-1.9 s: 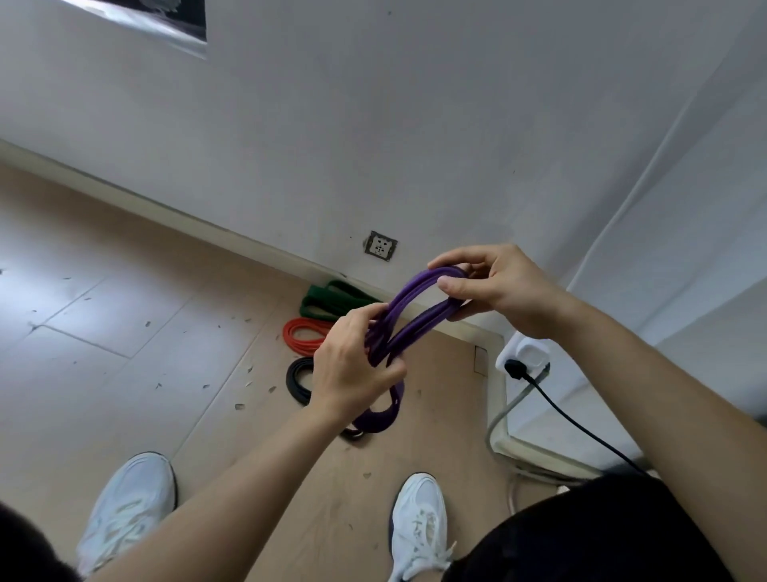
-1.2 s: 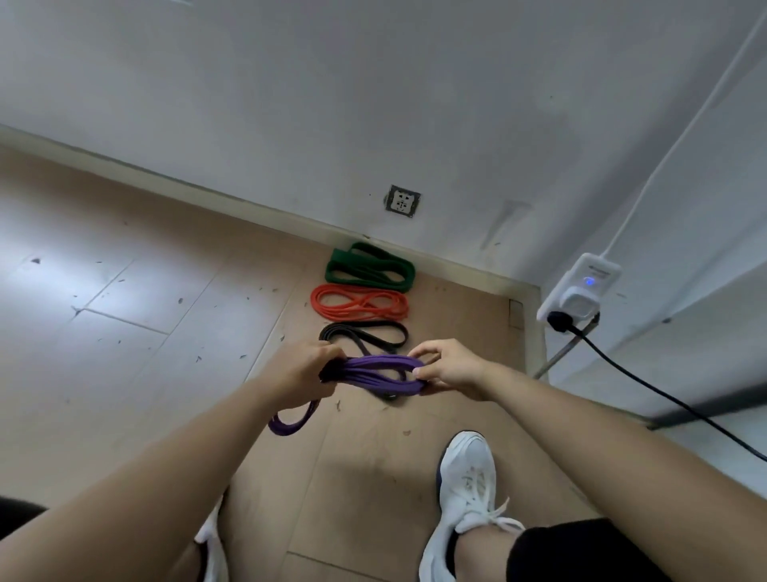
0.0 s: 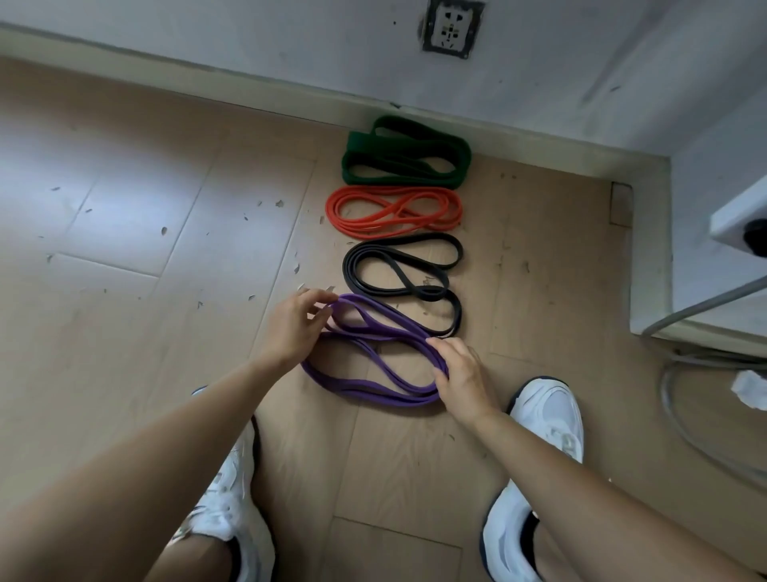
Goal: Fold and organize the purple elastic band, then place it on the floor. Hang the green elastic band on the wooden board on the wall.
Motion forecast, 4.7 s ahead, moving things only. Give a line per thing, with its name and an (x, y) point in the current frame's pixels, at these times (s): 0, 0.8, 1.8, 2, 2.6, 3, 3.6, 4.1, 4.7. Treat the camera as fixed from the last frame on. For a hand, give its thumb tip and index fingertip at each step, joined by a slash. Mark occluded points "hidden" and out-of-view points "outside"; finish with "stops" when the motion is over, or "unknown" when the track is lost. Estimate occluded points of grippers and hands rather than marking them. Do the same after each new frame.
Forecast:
purple elastic band: (376, 354) (376, 350) (375, 355) (376, 354) (384, 349) (358, 302) stops
green elastic band: (405, 155) (405, 155) (405, 155) (405, 155) (405, 155) (405, 155) (405, 155) (415, 156) (382, 79)
left hand: (327, 308)/(337, 300) (345, 309)/(343, 284) (338, 329)/(331, 308) (337, 351)/(324, 307) (325, 341)/(315, 323) (310, 281)/(308, 269) (378, 190)/(382, 194) (375, 160)/(374, 130) (335, 82)/(337, 61)
right hand: (440, 371)/(431, 339) (434, 361)/(430, 342) (436, 360)/(428, 346) (434, 363)/(429, 345) (436, 357)/(447, 351) (461, 337)/(467, 326) (447, 208)/(454, 207) (452, 165)/(457, 170) (406, 18)/outside

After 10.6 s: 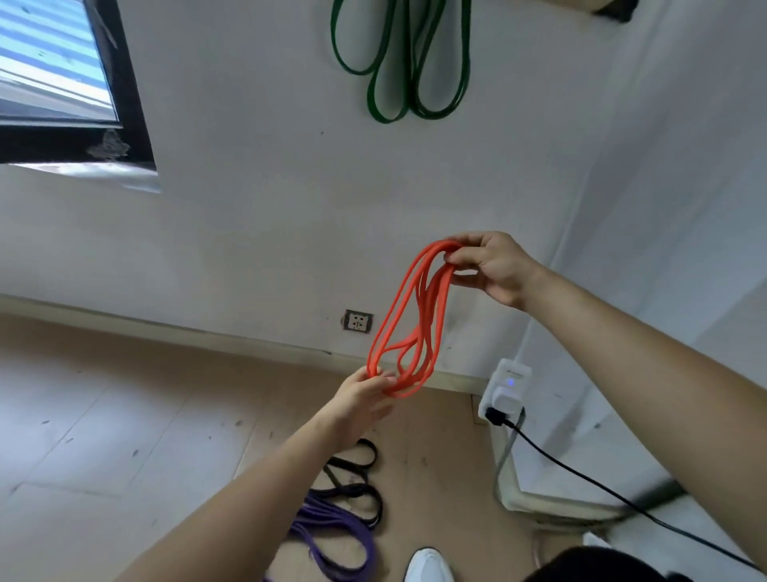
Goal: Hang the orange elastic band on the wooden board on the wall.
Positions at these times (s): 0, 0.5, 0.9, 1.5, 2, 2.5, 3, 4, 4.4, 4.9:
orange elastic band: (413, 318) (458, 317) (419, 329) (367, 390) (363, 398) (385, 349) (415, 285) outside outside outside
left hand: (399, 386)/(388, 380) (443, 383)/(441, 359) (379, 356)/(383, 331) (367, 352)/(376, 322) (361, 354)/(375, 329) (358, 348)/(378, 333) (428, 243)/(422, 234) outside outside outside
right hand: (448, 263)/(438, 250) (515, 262)/(504, 245) (500, 309)/(494, 289) (399, 368)/(388, 305) (379, 365)/(359, 334) (418, 344)/(408, 330) (442, 240)/(437, 226) outside outside outside

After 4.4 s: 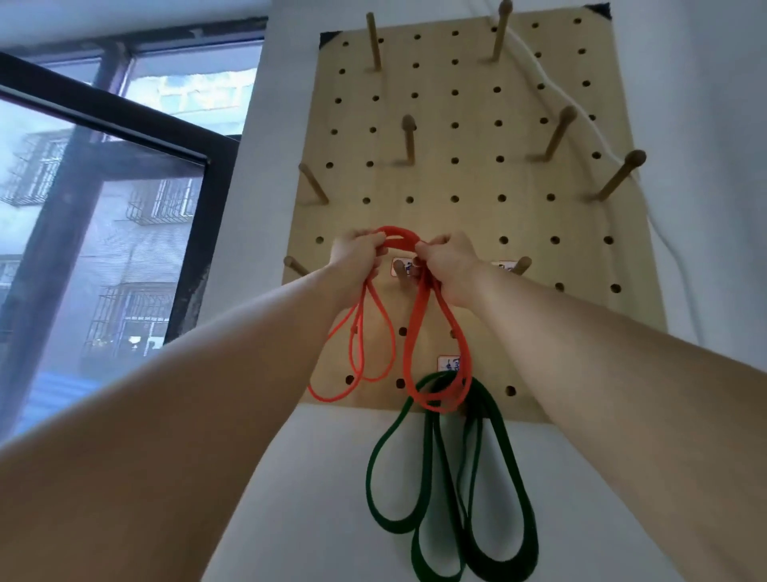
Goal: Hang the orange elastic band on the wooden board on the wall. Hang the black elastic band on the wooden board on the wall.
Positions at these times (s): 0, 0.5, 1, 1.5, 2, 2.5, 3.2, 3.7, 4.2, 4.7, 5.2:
orange elastic band: (395, 318) (392, 362) (395, 359) (397, 355) (395, 359) (387, 351) (372, 357) stops
left hand: (383, 238)/(384, 240) (380, 312)/(395, 300) (373, 312)/(390, 293) (375, 318)/(388, 316) (374, 367)/(387, 346) (368, 379)/(375, 366) (376, 499)/(403, 442) outside unknown
right hand: (412, 248)/(427, 246) (420, 317)/(421, 309) (421, 310)/(411, 295) (423, 306)/(415, 293) (427, 325)/(417, 294) (395, 326)/(380, 344) (430, 361)/(421, 357) outside unknown

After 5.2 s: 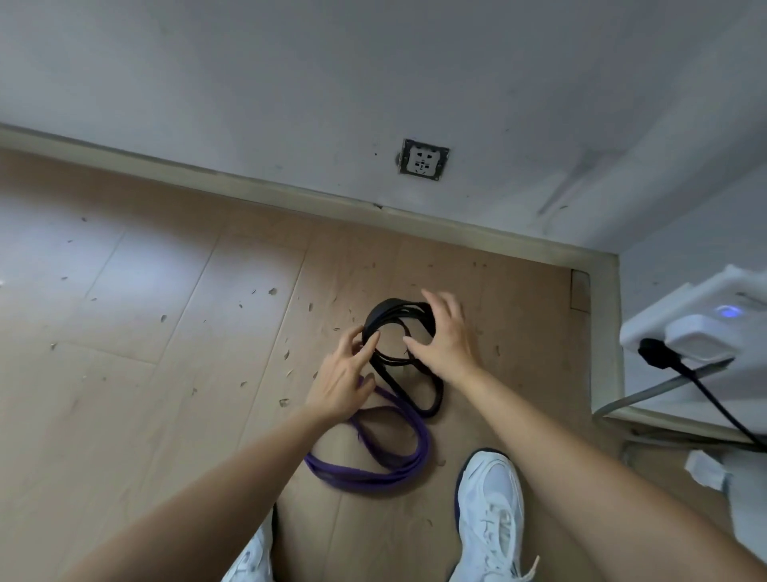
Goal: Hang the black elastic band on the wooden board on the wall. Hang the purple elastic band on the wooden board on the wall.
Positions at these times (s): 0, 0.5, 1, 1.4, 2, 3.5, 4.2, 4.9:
black elastic band: (403, 348) (473, 395) hidden hidden hidden hidden hidden hidden
left hand: (371, 375)/(375, 330) (407, 349)/(415, 331) (511, 276)/(496, 241) (715, 136)/(655, 104) unknown
right hand: (404, 338)/(421, 294) (443, 339)/(444, 328) (541, 240)/(540, 214) unknown

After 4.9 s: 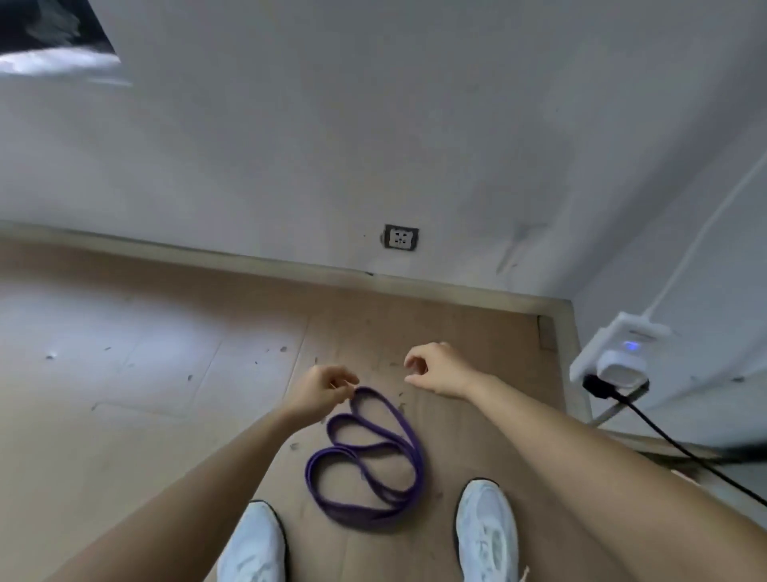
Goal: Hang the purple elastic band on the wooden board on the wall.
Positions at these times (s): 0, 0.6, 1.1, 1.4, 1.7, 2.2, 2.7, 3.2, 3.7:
purple elastic band: (366, 456) (366, 456) (352, 411) (340, 428) (370, 552) (427, 522) (448, 267) outside outside
left hand: (348, 391)/(356, 387) (388, 530)/(390, 489) (383, 510)/(383, 498) (395, 489)/(384, 469) (403, 472)/(394, 443) (421, 373)/(422, 362) (397, 246)/(403, 221) outside unknown
right hand: (407, 381)/(407, 372) (435, 504)/(412, 470) (414, 505)/(411, 485) (401, 473)/(401, 460) (413, 467)/(406, 437) (439, 435)/(432, 392) (527, 216)/(512, 202) outside unknown

